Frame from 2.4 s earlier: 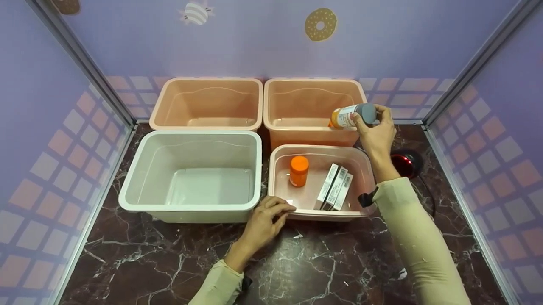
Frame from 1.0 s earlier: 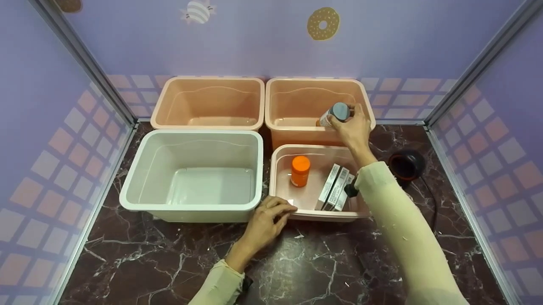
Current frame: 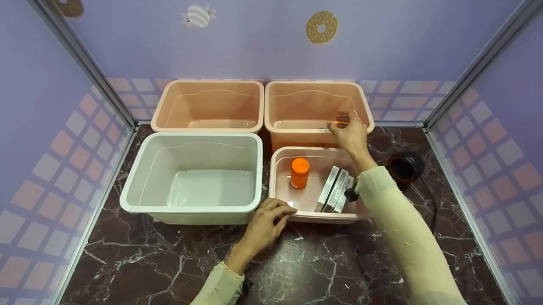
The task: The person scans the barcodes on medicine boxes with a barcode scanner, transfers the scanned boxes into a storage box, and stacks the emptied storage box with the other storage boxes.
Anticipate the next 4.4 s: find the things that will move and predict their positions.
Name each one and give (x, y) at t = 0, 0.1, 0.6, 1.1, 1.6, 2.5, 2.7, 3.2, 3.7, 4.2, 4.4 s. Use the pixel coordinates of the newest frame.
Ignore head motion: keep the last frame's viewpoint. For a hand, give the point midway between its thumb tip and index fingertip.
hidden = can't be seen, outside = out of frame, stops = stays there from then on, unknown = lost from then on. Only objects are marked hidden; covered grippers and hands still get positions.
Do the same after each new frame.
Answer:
right hand: (330, 114) (329, 114) (329, 117) (326, 123) (325, 134) (314, 155) (310, 158) (304, 162) (302, 163) (301, 167) (301, 169)

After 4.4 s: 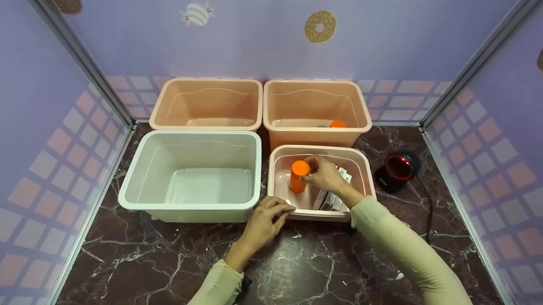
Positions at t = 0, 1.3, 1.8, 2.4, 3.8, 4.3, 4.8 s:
orange bottle: (299, 175) (302, 173) (307, 168) (315, 166) (355, 162) (371, 160) (385, 159)
right hand: (299, 167) (302, 165) (306, 161) (316, 159) (358, 154) (375, 152) (389, 151)

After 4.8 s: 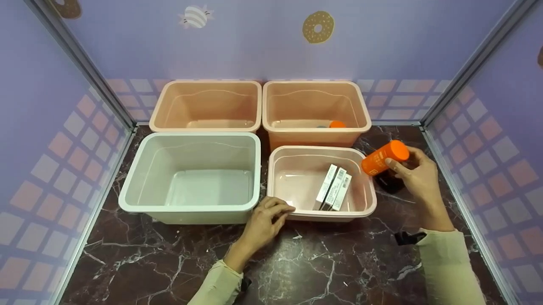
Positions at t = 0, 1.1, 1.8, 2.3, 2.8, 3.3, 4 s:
orange bottle: (384, 158) (393, 167) (394, 171) (395, 174) (395, 176) (395, 176) (396, 166)
right hand: (389, 151) (397, 160) (397, 164) (398, 165) (400, 169) (401, 169) (402, 158)

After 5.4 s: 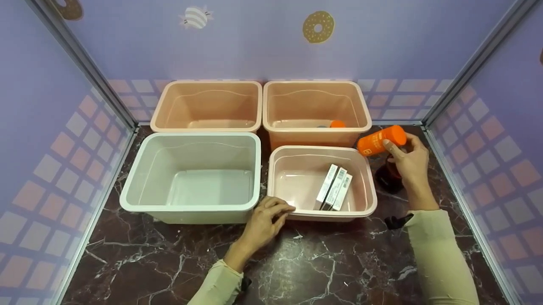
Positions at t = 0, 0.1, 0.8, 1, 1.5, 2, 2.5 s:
orange bottle: (381, 141) (380, 140) (366, 128) (362, 123) (354, 117) (347, 113) (338, 112)
right hand: (386, 134) (385, 133) (371, 122) (368, 118) (360, 112) (352, 108) (342, 107)

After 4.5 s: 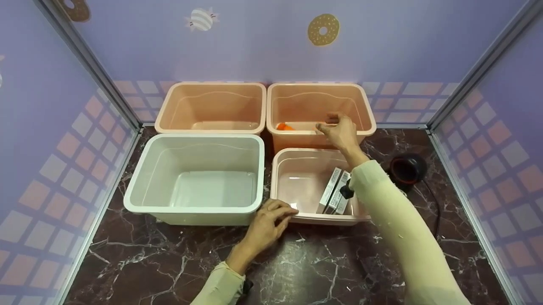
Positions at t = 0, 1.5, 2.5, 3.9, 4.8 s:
right hand: (318, 116) (327, 119) (328, 135) (328, 162) (319, 188)

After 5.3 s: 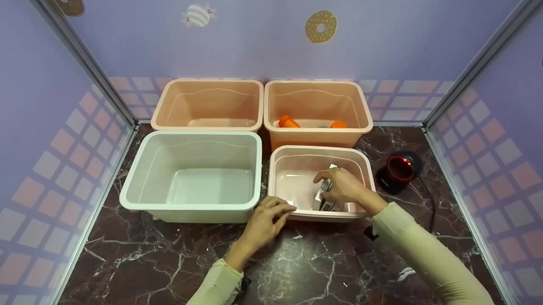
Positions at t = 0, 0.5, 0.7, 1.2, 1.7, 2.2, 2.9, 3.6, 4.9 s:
white medicine box with green and red stripe: (323, 189) (322, 190) (321, 189) (319, 190) (314, 186) (317, 176) (324, 164) (341, 160) (390, 159)
right hand: (316, 185) (319, 181) (319, 180) (320, 182) (319, 177) (321, 169) (332, 161) (348, 155) (398, 158)

